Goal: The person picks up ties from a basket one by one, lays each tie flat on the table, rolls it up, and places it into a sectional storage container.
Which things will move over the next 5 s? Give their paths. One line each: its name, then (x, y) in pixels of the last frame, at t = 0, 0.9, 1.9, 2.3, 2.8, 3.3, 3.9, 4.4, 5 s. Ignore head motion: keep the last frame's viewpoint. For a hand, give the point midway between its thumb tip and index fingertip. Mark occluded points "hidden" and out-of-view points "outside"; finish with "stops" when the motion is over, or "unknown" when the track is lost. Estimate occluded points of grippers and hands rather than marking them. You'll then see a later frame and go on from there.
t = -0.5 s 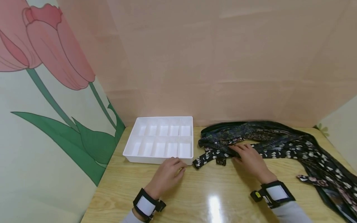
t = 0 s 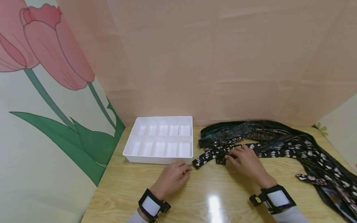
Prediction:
dark navy paisley tie: (237, 133) (231, 143) (247, 155) (230, 166) (232, 166) (230, 166) (221, 169) (216, 181) (216, 174)
left hand: (200, 171) (211, 169) (197, 186) (186, 180) (172, 174) (163, 171) (158, 170) (149, 167) (145, 167)
right hand: (236, 156) (222, 188) (224, 174) (231, 170) (262, 162) (278, 160) (278, 161) (285, 183) (289, 170)

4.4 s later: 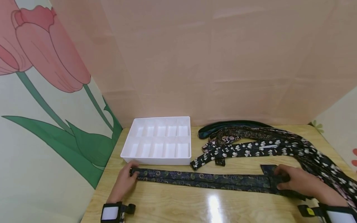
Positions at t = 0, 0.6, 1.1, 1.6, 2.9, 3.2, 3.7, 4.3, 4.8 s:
dark navy paisley tie: (215, 181) (215, 174) (215, 175) (215, 177) (215, 176) (218, 177) (223, 176) (225, 176) (227, 176)
left hand: (147, 168) (144, 168) (144, 169) (143, 170) (138, 169) (137, 171) (143, 170) (144, 169) (151, 170)
right hand: (283, 181) (287, 168) (288, 172) unknown

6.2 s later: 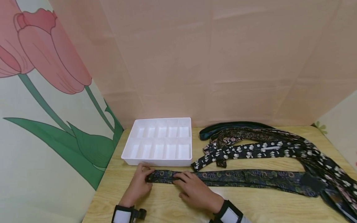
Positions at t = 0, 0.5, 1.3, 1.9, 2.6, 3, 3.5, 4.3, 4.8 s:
dark navy paisley tie: (231, 178) (232, 178) (228, 178) (225, 178) (222, 177) (221, 178) (218, 178) (216, 179) (214, 180)
left hand: (163, 176) (162, 179) (161, 182) (165, 183) (169, 182) (172, 182) (174, 183) (177, 182) (179, 185)
right hand: (185, 188) (181, 185) (163, 181) (166, 181) (171, 181) (173, 181) (176, 182) (178, 183) (181, 184)

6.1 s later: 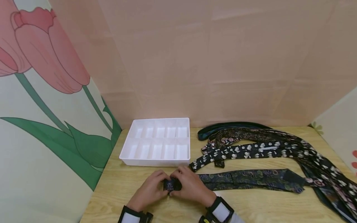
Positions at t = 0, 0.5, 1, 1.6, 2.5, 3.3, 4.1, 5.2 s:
dark navy paisley tie: (172, 185) (173, 185) (175, 184) (177, 185) (178, 185) (179, 185) (180, 185) (184, 184)
left hand: (180, 186) (181, 186) (183, 186) (183, 187) (185, 186) (186, 186) (189, 186) (192, 185)
right hand: (181, 185) (182, 184) (185, 184) (186, 186) (186, 186) (188, 186) (189, 185) (193, 185)

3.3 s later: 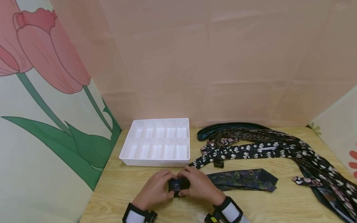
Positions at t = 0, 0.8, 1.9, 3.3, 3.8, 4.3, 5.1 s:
dark navy paisley tie: (178, 185) (180, 185) (184, 184) (189, 187) stops
left hand: (186, 186) (188, 186) (192, 185) (198, 188) stops
right hand: (187, 186) (189, 185) (193, 185) (198, 186) stops

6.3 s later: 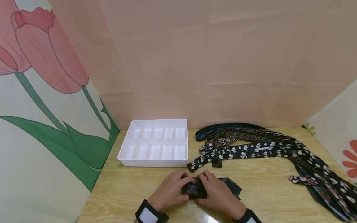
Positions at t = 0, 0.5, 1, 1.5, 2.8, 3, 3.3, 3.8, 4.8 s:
left hand: (201, 189) (203, 188) (204, 188) (205, 187) (208, 189) (208, 188) (207, 188) (208, 189) (207, 183)

